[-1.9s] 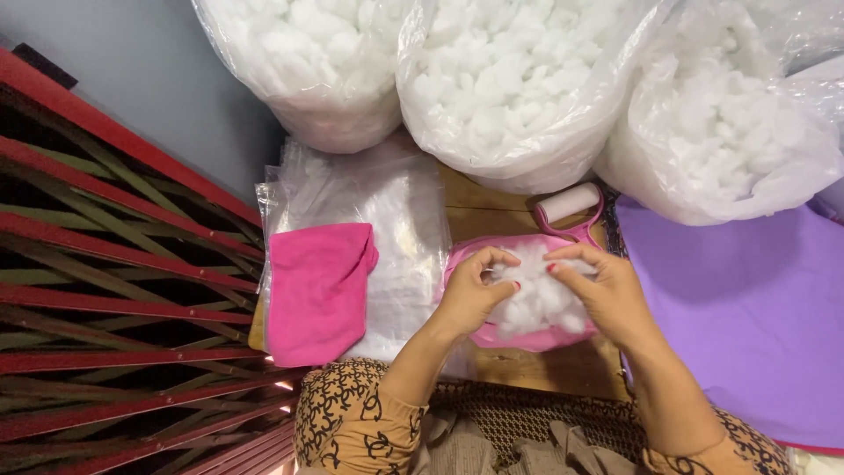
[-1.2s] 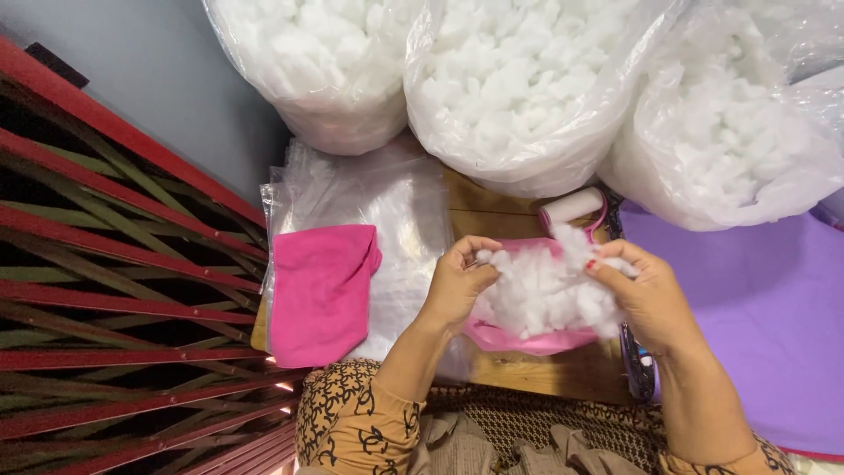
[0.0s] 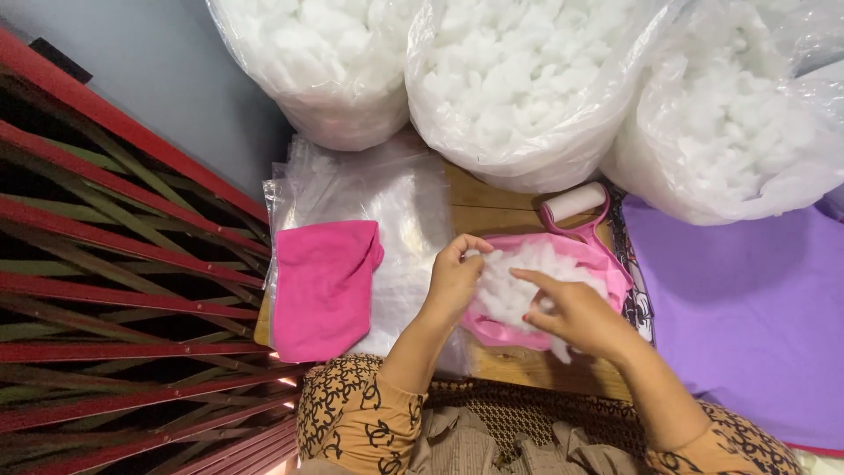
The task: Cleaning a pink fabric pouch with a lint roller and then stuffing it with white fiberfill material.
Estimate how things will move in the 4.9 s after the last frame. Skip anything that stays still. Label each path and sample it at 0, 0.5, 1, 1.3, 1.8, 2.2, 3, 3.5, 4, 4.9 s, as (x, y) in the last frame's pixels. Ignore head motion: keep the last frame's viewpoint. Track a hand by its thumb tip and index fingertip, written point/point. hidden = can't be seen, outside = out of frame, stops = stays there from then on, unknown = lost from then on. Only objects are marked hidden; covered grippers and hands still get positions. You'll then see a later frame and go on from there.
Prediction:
white fiberfill clump: (527, 288) (549, 288) (552, 287) (537, 283) (552, 286) (547, 288) (563, 294) (560, 292) (541, 273) (574, 289)
left hand: (478, 271)/(492, 252) (517, 308)/(528, 265) (491, 281)/(503, 243) (522, 296)/(525, 257) (514, 270)/(512, 260) (535, 300)/(532, 278) (512, 275)/(517, 265) (509, 277)/(506, 266) (532, 317)/(533, 278) (582, 320)/(571, 257)
right hand: (532, 318)/(515, 274) (573, 289)/(562, 281) (608, 274)/(599, 265) (551, 297)/(544, 276) (577, 284)/(581, 277) (556, 291)/(551, 283) (616, 284)/(602, 252) (623, 280)/(614, 276) (559, 297)/(551, 287) (596, 265)/(583, 244)

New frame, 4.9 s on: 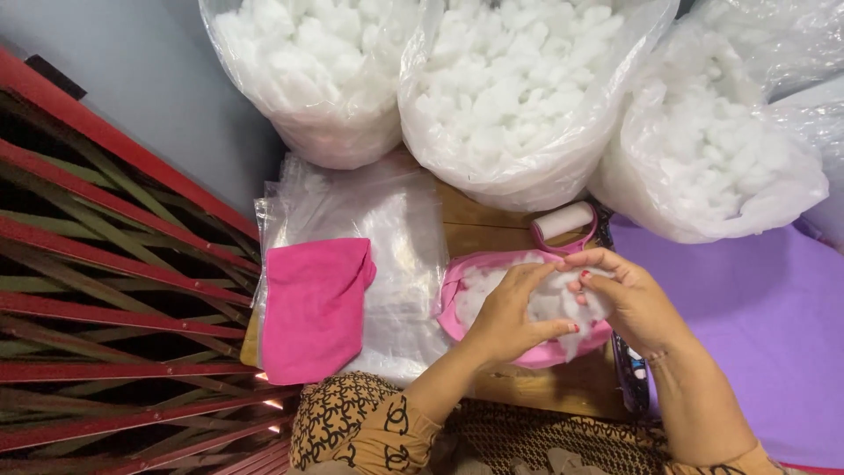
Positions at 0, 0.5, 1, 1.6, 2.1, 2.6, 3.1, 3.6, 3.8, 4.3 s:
white fiberfill clump: (559, 298) (549, 294) (542, 299) (529, 293) stops
left hand: (568, 328)/(555, 266) (523, 289)/(531, 260) (509, 278)/(510, 260) (521, 315)/(519, 268) (529, 310)/(512, 272) (446, 302)/(439, 298) (491, 285)/(481, 258) (506, 300)/(507, 271) (527, 302)/(530, 266) (672, 154)/(696, 105)
right hand: (580, 274)/(566, 254) (588, 269)/(579, 250) (597, 280)/(585, 269) (532, 302)/(529, 258) (530, 316)/(523, 271) (485, 328)/(469, 299) (512, 300)/(506, 273) (533, 307)/(540, 269) (543, 294)/(545, 252) (691, 163)/(720, 111)

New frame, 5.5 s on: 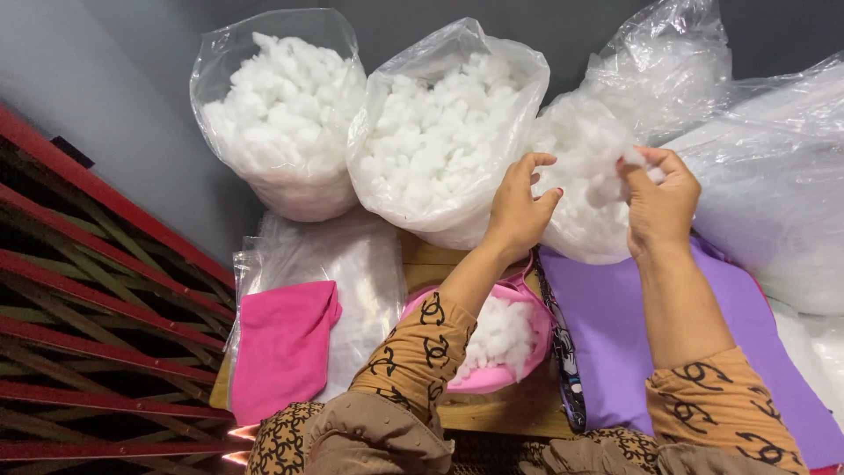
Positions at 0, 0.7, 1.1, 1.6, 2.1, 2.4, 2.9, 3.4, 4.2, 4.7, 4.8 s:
white fiberfill clump: (589, 178) (628, 187) (641, 202) (459, 308) (454, 318) (468, 317) (470, 320) (451, 321) (455, 327) stops
left hand: (558, 193)/(554, 163) (587, 169)/(589, 166) (574, 191)/(592, 166) (444, 282)/(479, 292) (447, 298)/(447, 296) (467, 328)/(463, 312) (429, 312)/(430, 303) (437, 315)/(438, 302) (447, 335)/(439, 268) (452, 348)/(451, 277) (447, 344)/(445, 272)
right hand: (625, 163)/(633, 152) (669, 188)/(671, 180) (678, 220)/(686, 211) (477, 321)/(473, 309) (481, 320)/(472, 302) (469, 320)/(472, 289) (525, 294)/(524, 282) (457, 346)/(460, 324) (469, 311)/(465, 290) (462, 322)/(457, 302) (467, 319)/(460, 307)

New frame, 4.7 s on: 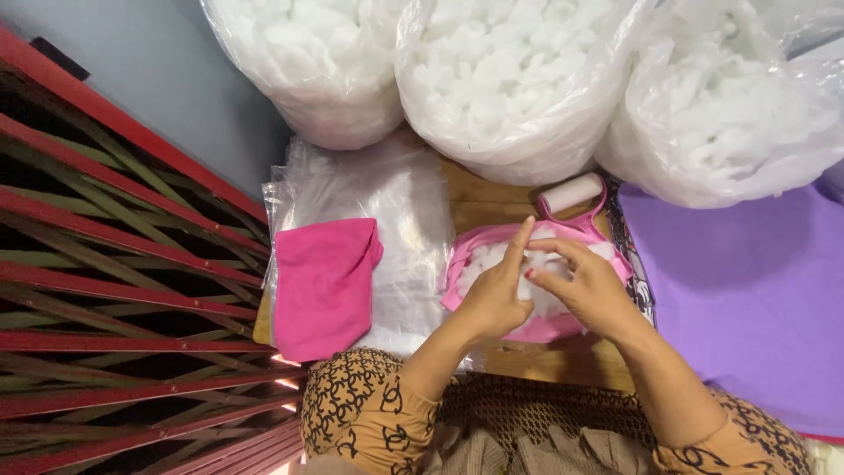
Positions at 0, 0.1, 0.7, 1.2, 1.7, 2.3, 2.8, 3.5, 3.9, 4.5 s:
white fiberfill clump: (541, 280) (538, 277) (507, 266) (526, 279) (544, 274) (536, 277) (503, 271) (502, 267) (528, 265) (547, 270)
left hand: (525, 303)/(528, 219) (520, 298)/(522, 214) (491, 229)/(490, 222) (509, 269)/(515, 232) (505, 262)/(512, 233) (490, 242)/(483, 223) (491, 239)/(490, 229) (484, 235)/(484, 228) (496, 249)/(505, 210) (526, 268)/(520, 239)
right hand: (537, 272)/(531, 249) (543, 270)/(535, 255) (522, 300)/(515, 263) (541, 278)/(528, 251) (578, 251)/(577, 221) (570, 256)/(568, 221) (510, 291)/(517, 261) (520, 309)/(508, 274) (555, 254)/(546, 220) (570, 268)/(561, 218)

